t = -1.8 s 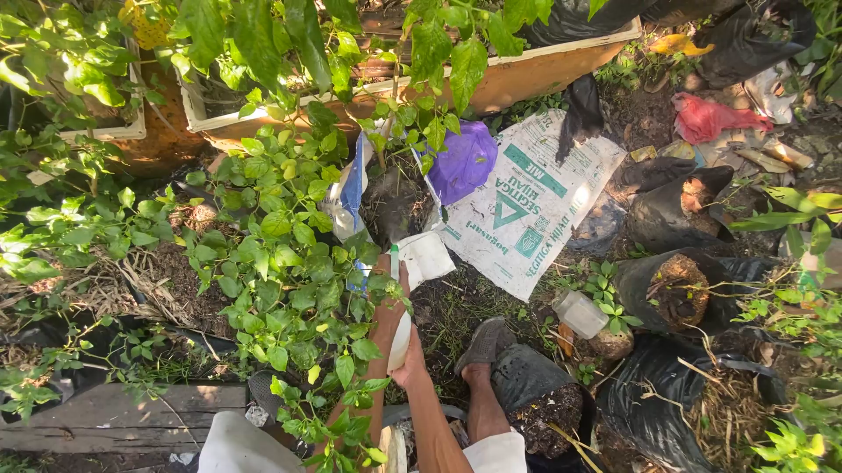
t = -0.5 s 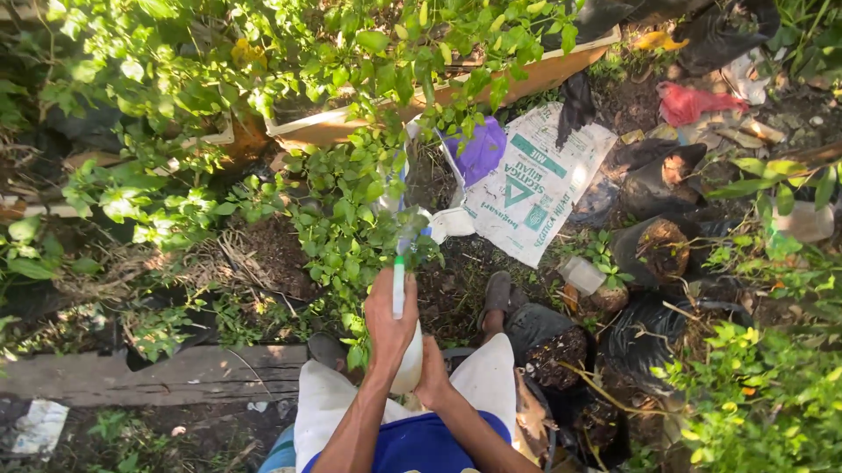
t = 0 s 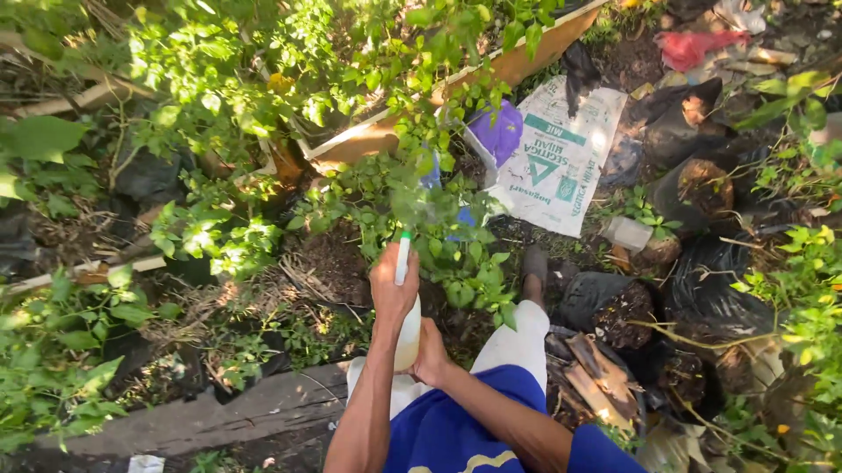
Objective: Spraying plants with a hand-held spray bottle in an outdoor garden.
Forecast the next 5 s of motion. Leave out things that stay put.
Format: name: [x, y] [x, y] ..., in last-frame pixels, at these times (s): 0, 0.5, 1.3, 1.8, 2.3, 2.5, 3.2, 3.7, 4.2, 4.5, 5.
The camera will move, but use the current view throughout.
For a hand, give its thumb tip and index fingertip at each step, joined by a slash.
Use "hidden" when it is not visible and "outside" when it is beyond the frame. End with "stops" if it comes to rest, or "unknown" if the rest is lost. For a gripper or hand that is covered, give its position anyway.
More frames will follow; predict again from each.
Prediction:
white spray bottle with green nozzle: [405, 313] [402, 320] [423, 312] [412, 317] [397, 326] [397, 331] [417, 345] [432, 353] [431, 351] [410, 348] [404, 356]
left hand: [413, 253]/[407, 255] [410, 258]/[405, 260] [427, 250]/[419, 256] [415, 253]/[406, 258] [404, 275]/[393, 280] [406, 283]/[397, 283] [425, 301]/[418, 295] [442, 307]/[432, 309] [437, 306]/[429, 302] [418, 300]/[408, 305] [416, 312]/[405, 316]
right hand: [422, 317]/[391, 322] [417, 324]/[387, 328] [437, 311]/[408, 317] [431, 311]/[401, 314] [416, 321]/[390, 317] [414, 327]/[386, 325] [431, 337]/[407, 335] [446, 342]/[419, 341] [445, 341]/[420, 339] [427, 342]/[403, 340] [420, 353]/[397, 342]

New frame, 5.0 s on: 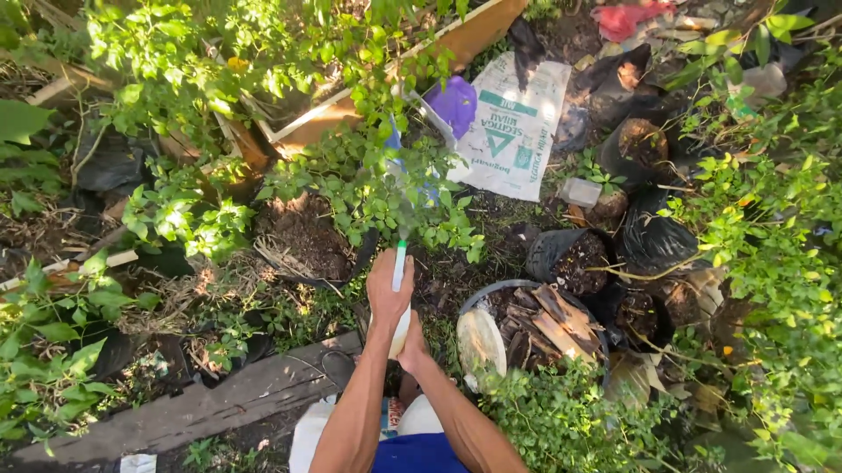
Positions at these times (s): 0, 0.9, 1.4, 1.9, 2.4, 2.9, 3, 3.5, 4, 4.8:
white spray bottle with green nozzle: [399, 309] [383, 334] [397, 311] [413, 322] [412, 316] [422, 306] stops
left hand: [409, 258]/[399, 264] [407, 300]/[399, 296] [416, 284]/[409, 284] [432, 304]/[425, 291] [433, 315]/[417, 288] [431, 299]/[420, 290] [433, 299]/[422, 285] [439, 304]/[432, 291] [437, 309]/[429, 286] [433, 303]/[422, 294]
right hand: [413, 309]/[389, 303] [396, 333]/[379, 323] [409, 314]/[391, 308] [409, 324]/[412, 308] [428, 324]/[416, 305] [438, 315]/[423, 299] [435, 317]/[424, 299] [440, 318]/[426, 303] [443, 319]/[429, 301] [438, 317]/[421, 299]

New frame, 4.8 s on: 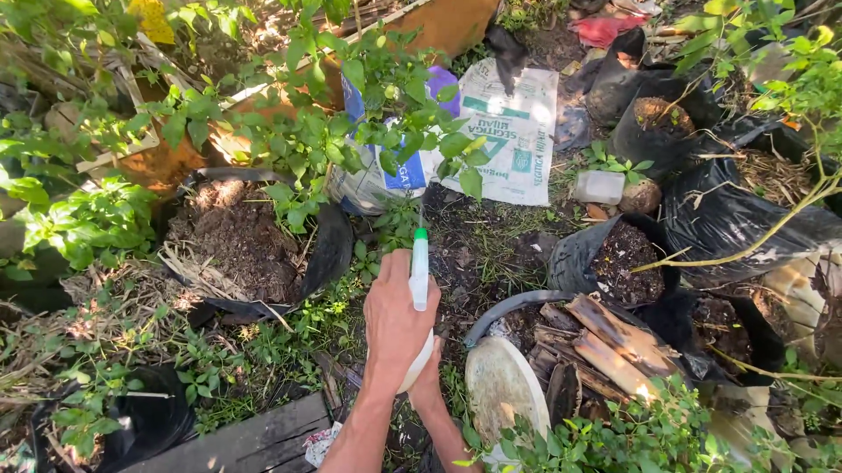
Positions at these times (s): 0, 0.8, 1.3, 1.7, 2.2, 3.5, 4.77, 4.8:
white spray bottle with green nozzle: [416, 319] [408, 316] [407, 311] [409, 309] [430, 303] [467, 308] [444, 305] [444, 305]
left hand: [432, 279]/[412, 267] [417, 274]/[398, 251] [415, 273]/[398, 255] [418, 276]/[402, 239] [448, 273]/[424, 238] [490, 286]/[471, 244] [458, 272]/[433, 240] [457, 272]/[430, 236]
right hand: [440, 336]/[413, 313] [436, 331]/[406, 314] [435, 331]/[407, 312] [436, 330]/[408, 309] [426, 333]/[428, 304] [463, 319]/[457, 298] [463, 325]/[443, 308] [462, 325]/[444, 308]

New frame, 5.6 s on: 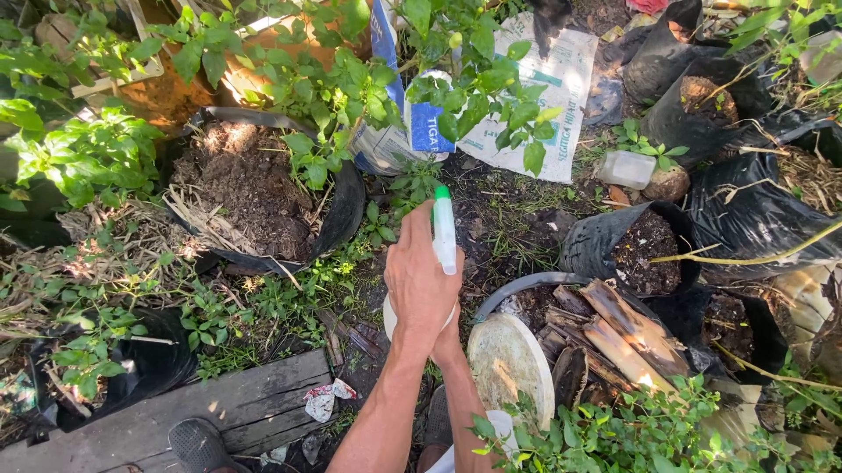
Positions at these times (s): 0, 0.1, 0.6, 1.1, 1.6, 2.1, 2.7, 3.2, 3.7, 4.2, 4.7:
white spray bottle with green nozzle: [433, 276] [431, 275] [422, 273] [409, 274] [401, 277] [397, 279] [413, 282] [430, 280] [421, 278] [398, 279] [385, 281]
left hand: [455, 249]/[430, 203] [451, 249]/[429, 206] [443, 247]/[427, 203] [432, 239]/[417, 209] [414, 238]/[395, 221] [401, 239]/[382, 213] [434, 250]/[421, 217] [458, 256]/[451, 212] [442, 250]/[430, 207] [404, 240]/[390, 212] [389, 241]/[377, 224]
right hand: [445, 297]/[428, 275] [443, 296]/[425, 272] [440, 298]/[419, 273] [432, 295]/[408, 272] [429, 294]/[401, 275] [429, 291]/[397, 278] [407, 306]/[419, 280] [413, 301]/[420, 278] [409, 302]/[412, 281] [427, 295]/[399, 283] [414, 296]/[390, 286]

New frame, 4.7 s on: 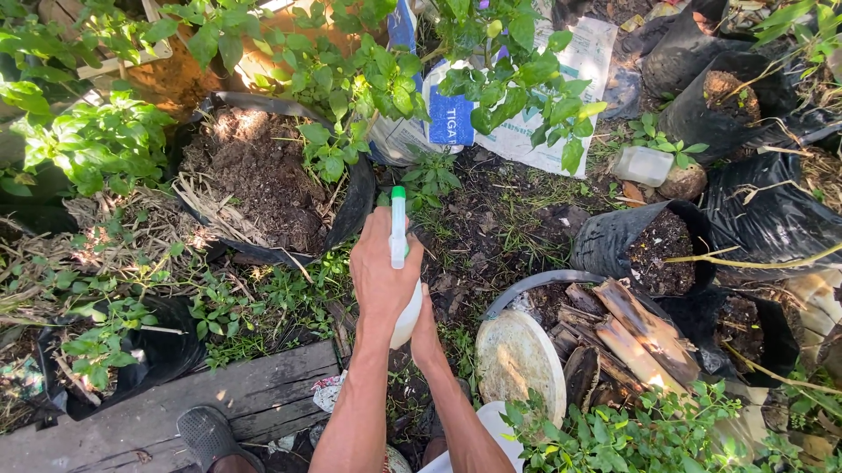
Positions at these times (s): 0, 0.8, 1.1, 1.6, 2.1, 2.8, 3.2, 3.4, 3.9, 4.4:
right hand: [429, 291]/[403, 279] [423, 292]/[402, 280] [418, 289]/[397, 274] stops

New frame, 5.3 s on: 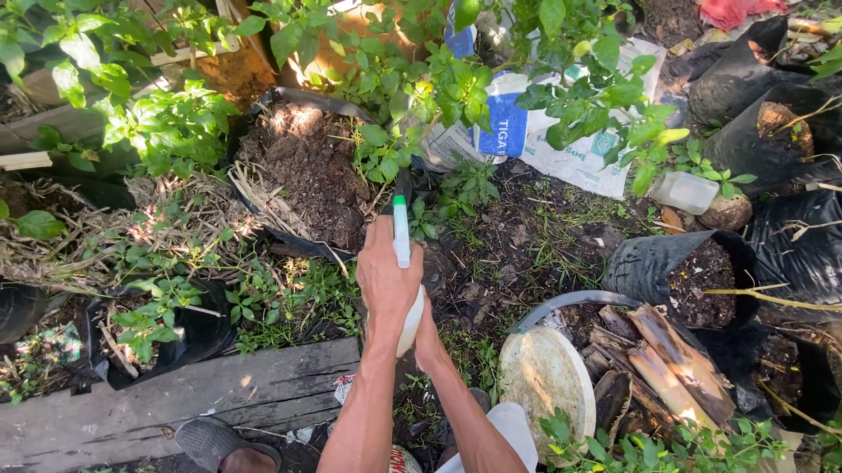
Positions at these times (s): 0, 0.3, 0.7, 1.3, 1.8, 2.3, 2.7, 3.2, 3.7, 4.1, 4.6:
white spray bottle with green nozzle: [404, 282] [403, 281] [403, 279] [397, 272] [382, 259] [381, 265] [381, 260] [385, 249] [381, 242] [369, 234] [368, 235]
left hand: [412, 243]/[396, 227] [409, 244]/[393, 218] [411, 241]/[398, 216] [402, 229]/[391, 202] [396, 214]/[379, 196] [393, 218]/[379, 205] [392, 215]/[378, 190] [395, 204]/[378, 175] [414, 190]/[389, 168] [397, 205]/[380, 155] [394, 214]/[382, 176]
right hand: [426, 294]/[402, 284] [424, 294]/[399, 286] [425, 293]/[403, 282] [421, 288]/[403, 278] [405, 271]/[374, 272] [405, 272]/[371, 275] [405, 272]/[369, 284] [417, 258]/[388, 247] [370, 263]/[393, 202] [359, 250]/[394, 184] [348, 256]/[390, 190]

